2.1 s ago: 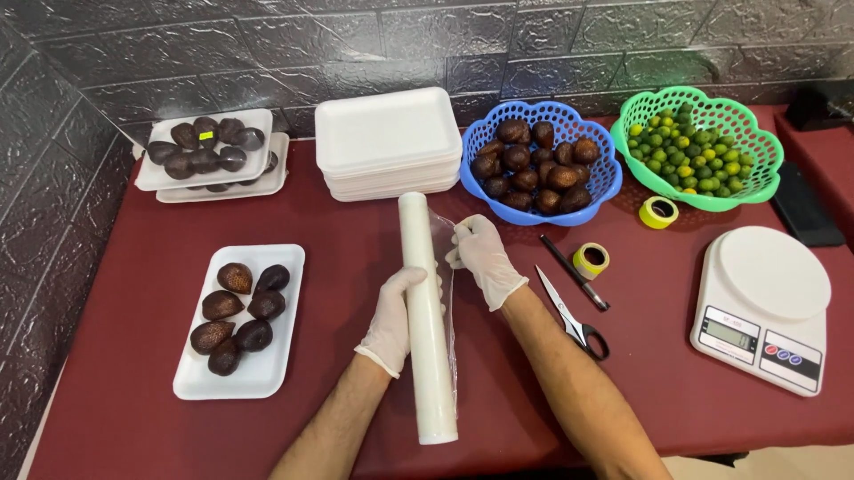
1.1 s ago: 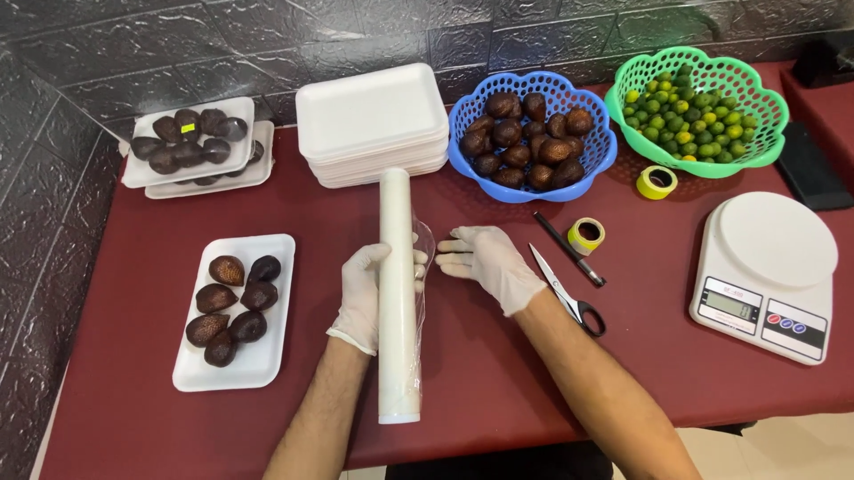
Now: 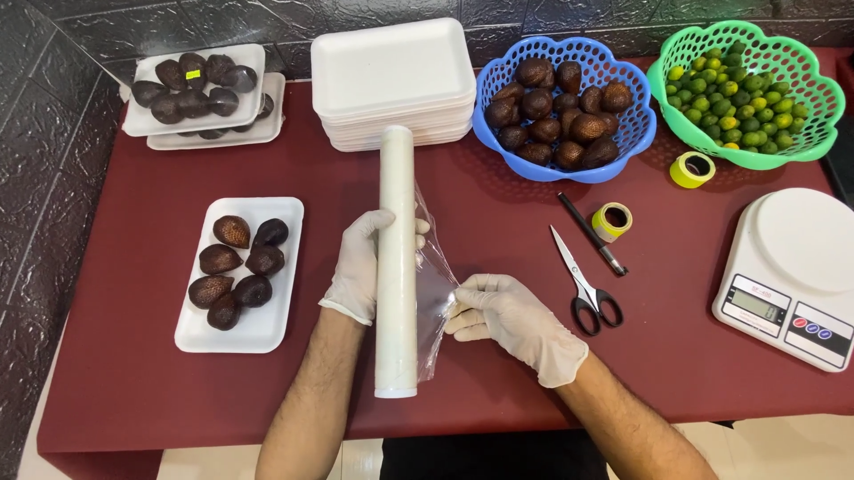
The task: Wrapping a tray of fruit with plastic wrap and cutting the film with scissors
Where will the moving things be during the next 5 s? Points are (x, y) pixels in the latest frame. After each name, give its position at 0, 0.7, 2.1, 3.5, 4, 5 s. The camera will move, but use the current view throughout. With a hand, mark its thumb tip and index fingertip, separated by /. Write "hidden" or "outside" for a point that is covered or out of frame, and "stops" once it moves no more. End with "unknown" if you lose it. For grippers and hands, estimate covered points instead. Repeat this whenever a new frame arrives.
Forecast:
roll of plastic wrap: (396, 260) (394, 260) (385, 258) (381, 256) (428, 266) (486, 282)
left hand: (393, 219)/(415, 212) (386, 214)/(417, 207) (379, 214)/(406, 205) (374, 210)/(403, 200) (458, 224)/(462, 206) (504, 233)/(512, 220)
right hand: (453, 291)/(452, 301) (451, 287)/(427, 312) (440, 357)/(429, 361) (439, 338)/(428, 347) (479, 218)/(452, 235) (539, 271)/(492, 296)

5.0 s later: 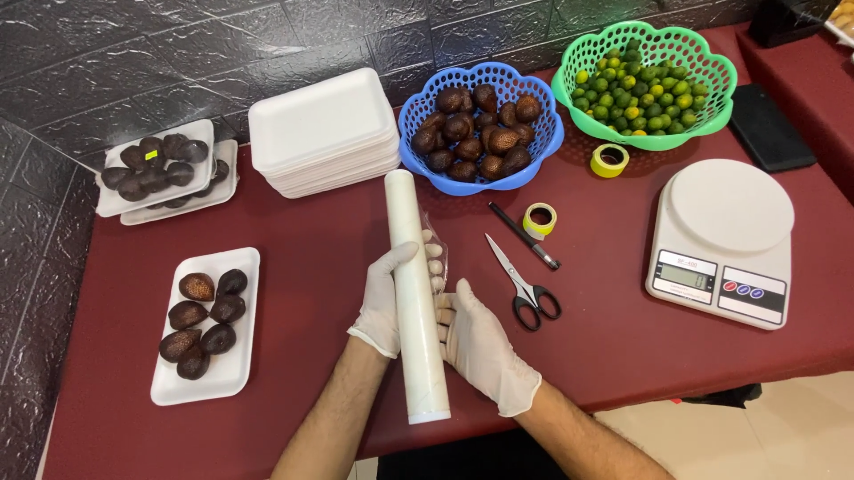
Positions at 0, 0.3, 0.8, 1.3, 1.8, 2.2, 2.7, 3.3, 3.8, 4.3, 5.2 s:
roll of plastic wrap: (414, 295) (399, 289) (401, 279) (414, 282) (413, 278) (404, 277) (404, 281) (402, 281) (401, 280) (394, 284) (392, 284)
left hand: (418, 247)/(430, 234) (404, 244)/(416, 235) (405, 238)/(416, 229) (422, 245)/(432, 235) (432, 243)/(406, 239) (422, 244)/(401, 239) (418, 253)/(393, 251) (415, 254)/(390, 253) (417, 254)/(376, 232) (400, 257)/(368, 233) (399, 255)/(373, 224)
right hand: (462, 277)/(425, 307) (440, 289)/(412, 309) (441, 310)/(438, 318) (463, 309)/(456, 320) (454, 308)/(448, 317) (450, 311)/(449, 317) (444, 309)/(453, 294) (443, 337)/(441, 321) (438, 347)/(439, 318) (443, 347)/(440, 316) (427, 213)/(420, 198)

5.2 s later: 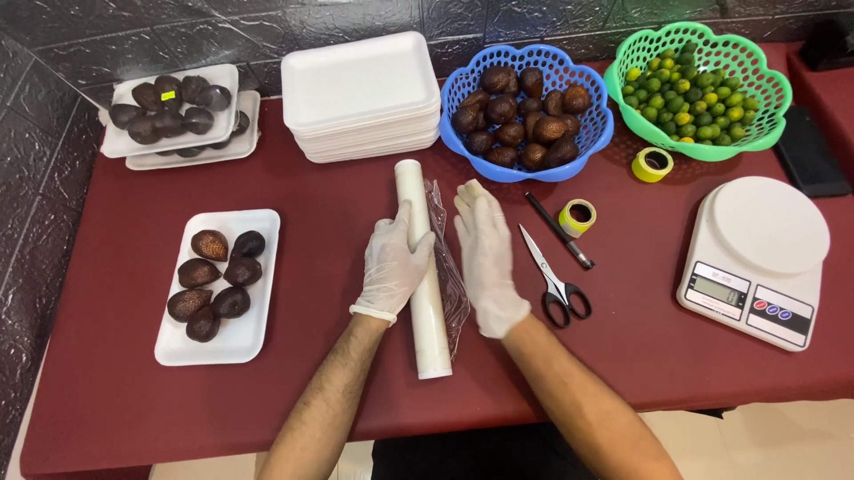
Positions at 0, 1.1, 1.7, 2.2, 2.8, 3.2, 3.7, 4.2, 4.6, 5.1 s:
roll of plastic wrap: (420, 267) (407, 269) (394, 269) (380, 271) (372, 273) (377, 273) (366, 273) (356, 277) (356, 276) (347, 276)
left hand: (431, 238)/(406, 203) (398, 244)/(415, 222) (397, 259)/(393, 222) (392, 270)/(389, 241) (371, 273)/(381, 248) (397, 285)/(390, 248) (373, 289)/(380, 259) (357, 288)/(370, 253) (381, 284)/(370, 262) (359, 278)/(355, 249)
right hand: (481, 199)/(469, 181) (413, 227)/(416, 196) (405, 236)/(409, 202) (400, 242)/(403, 207) (392, 249)/(400, 214) (393, 258)/(410, 220) (391, 266)/(416, 222) (400, 268)/(426, 222) (407, 268)/(434, 222) (409, 267)/(435, 222)

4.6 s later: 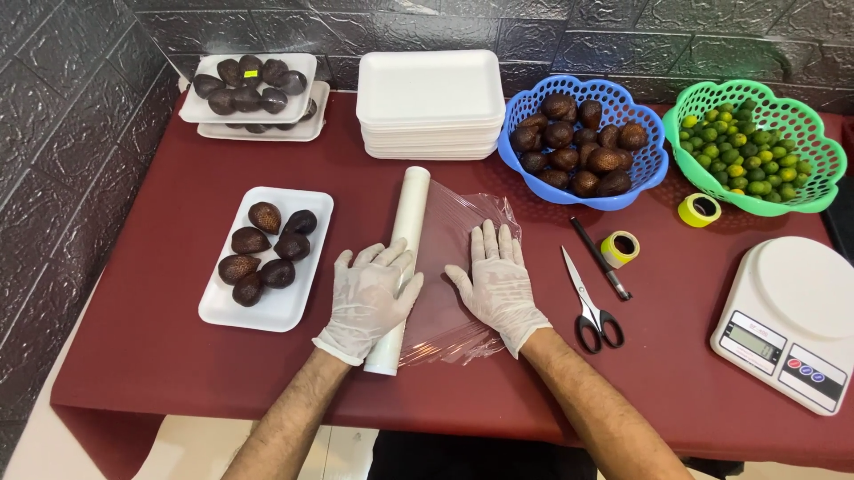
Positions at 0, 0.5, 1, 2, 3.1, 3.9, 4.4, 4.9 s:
roll of plastic wrap: (399, 268) (391, 266) (381, 267) (362, 267) (349, 264) (360, 265) stops
left hand: (423, 279)/(413, 256) (402, 270)/(403, 242) (402, 274)/(385, 248) (373, 263)/(370, 240) (352, 263)/(357, 237) (445, 299)/(428, 229) stops
right hand: (446, 269)/(477, 230) (448, 269)/(479, 230) (459, 270)/(488, 232) (463, 272)/(490, 233) (464, 272)/(491, 232) (508, 238)/(517, 208) (521, 237)/(534, 207) (523, 234)/(538, 206)

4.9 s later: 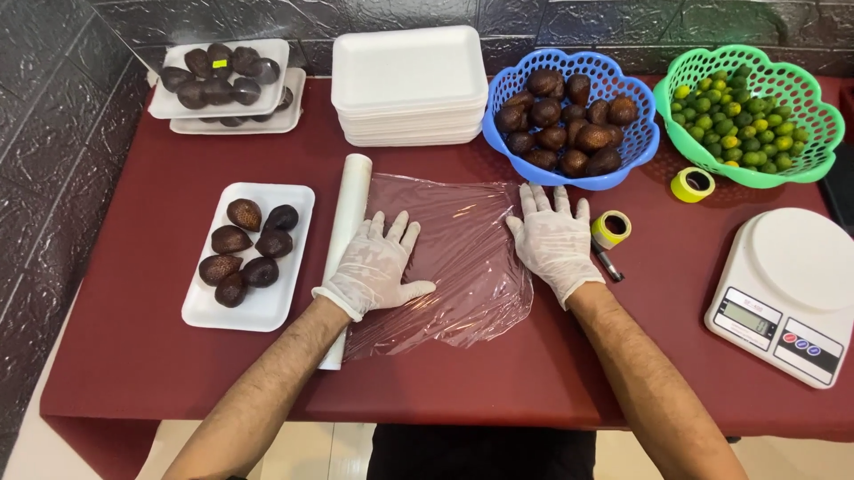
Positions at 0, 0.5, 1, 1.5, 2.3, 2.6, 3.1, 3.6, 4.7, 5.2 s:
right hand: (510, 219)/(525, 189) (501, 329)/(508, 295) (498, 337)/(500, 335) (543, 347)/(544, 352) (543, 373)/(540, 367) (522, 294)/(527, 256) (456, 244)/(495, 200) (454, 245)/(501, 201) (465, 221)/(520, 184) (456, 249)/(490, 202)

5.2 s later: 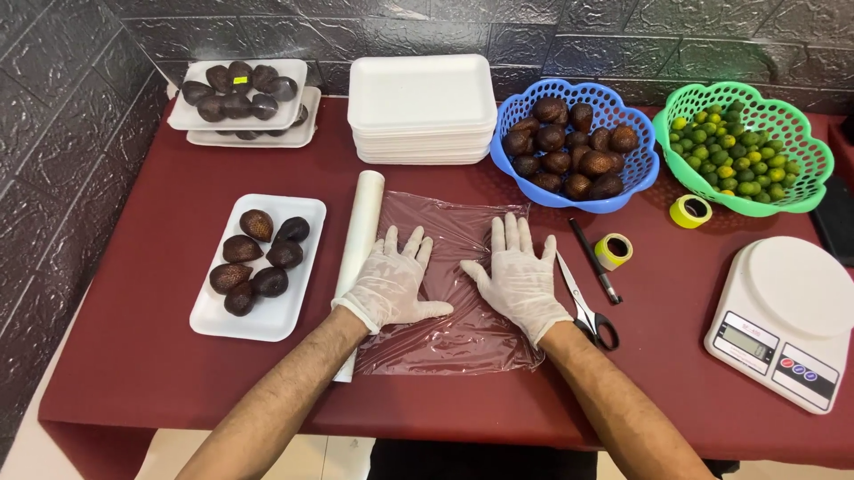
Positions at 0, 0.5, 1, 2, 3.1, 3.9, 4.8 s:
white foam tray with seven brown fruits: (260, 265) (260, 265) (260, 265) (260, 266) (350, 253) (468, 278) (475, 276)
left hand: (452, 313)/(428, 240) (453, 302)/(432, 239) (349, 261)/(336, 228) (209, 341)/(199, 326) (296, 347)/(287, 311) (427, 355)/(416, 318) (437, 354)/(429, 322)
right hand: (464, 265)/(498, 221) (468, 261)/(499, 221) (439, 254)/(447, 225) (296, 191)/(285, 191) (390, 165)/(366, 170) (500, 204)/(471, 209) (501, 202)/(475, 209)

